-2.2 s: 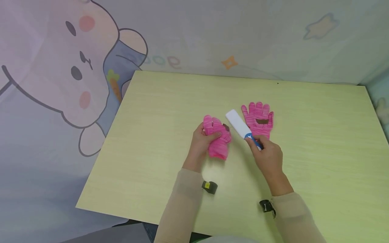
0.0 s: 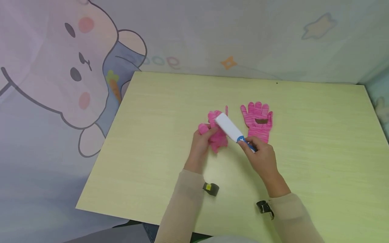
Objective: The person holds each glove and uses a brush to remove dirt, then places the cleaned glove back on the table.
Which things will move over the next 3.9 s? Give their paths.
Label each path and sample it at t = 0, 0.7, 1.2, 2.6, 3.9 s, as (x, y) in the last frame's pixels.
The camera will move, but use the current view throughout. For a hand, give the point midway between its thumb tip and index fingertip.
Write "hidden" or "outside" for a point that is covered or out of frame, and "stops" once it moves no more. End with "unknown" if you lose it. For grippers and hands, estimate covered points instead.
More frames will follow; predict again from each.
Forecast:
pink knit glove: (215, 131) (215, 129) (215, 128) (211, 130) (216, 143)
white brush with blue handle: (235, 132) (236, 131) (238, 130) (237, 136) (248, 127)
left hand: (214, 127) (213, 130) (214, 130) (205, 125) (213, 126)

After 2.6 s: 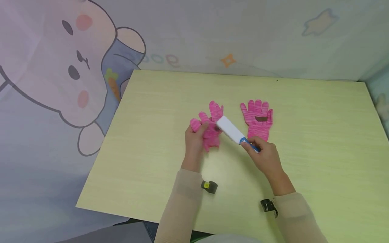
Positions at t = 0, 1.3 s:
pink knit glove: (210, 128) (216, 141)
white brush with blue handle: (236, 134) (248, 126)

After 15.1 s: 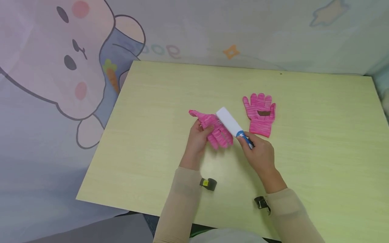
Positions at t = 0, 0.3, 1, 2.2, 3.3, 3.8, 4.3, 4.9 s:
white brush with blue handle: (235, 128) (235, 126) (233, 125) (234, 127) (233, 125) (237, 126) (231, 127) (244, 122)

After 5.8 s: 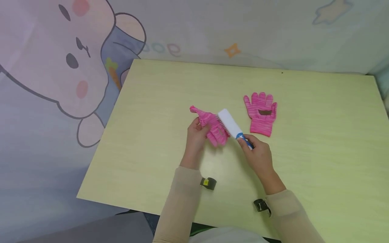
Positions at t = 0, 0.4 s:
white brush with blue handle: (235, 129) (244, 125)
right hand: (236, 138) (243, 134)

